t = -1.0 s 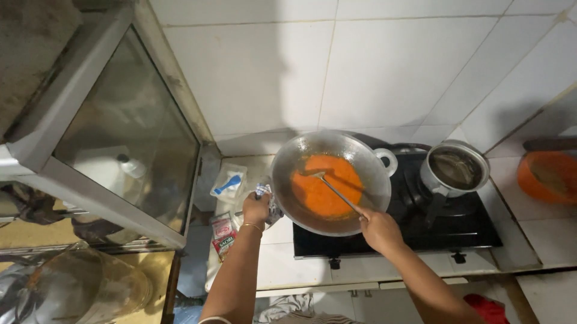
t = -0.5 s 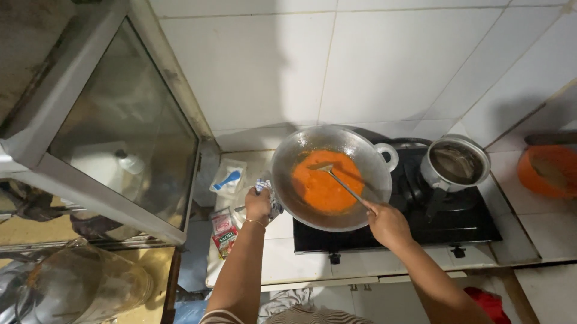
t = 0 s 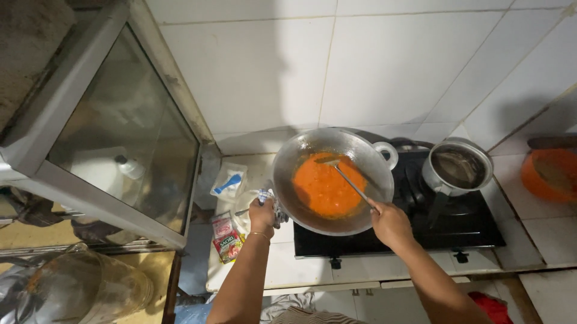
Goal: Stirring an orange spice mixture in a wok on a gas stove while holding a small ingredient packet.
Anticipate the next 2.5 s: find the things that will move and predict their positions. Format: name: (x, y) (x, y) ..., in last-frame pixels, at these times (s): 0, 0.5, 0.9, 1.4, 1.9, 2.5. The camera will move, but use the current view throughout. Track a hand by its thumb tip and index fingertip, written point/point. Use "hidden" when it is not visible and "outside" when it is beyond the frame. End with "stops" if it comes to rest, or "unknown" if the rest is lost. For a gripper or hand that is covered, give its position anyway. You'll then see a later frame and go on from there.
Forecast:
long-handled metal spatula: (352, 183) (336, 183) (335, 194) (333, 199) (372, 209) (358, 211)
crumpled blue-and-white patterned cloth: (272, 204) (264, 209) (260, 213) (267, 208) stops
left hand: (272, 200)/(270, 199) (262, 204)/(258, 206) (258, 202)/(252, 207) (268, 196)/(260, 202) stops
right hand: (373, 211)/(368, 202) (350, 207)/(344, 195) (353, 215)/(349, 207) (355, 218)/(350, 209) (412, 227)/(397, 219) (393, 231)/(383, 224)

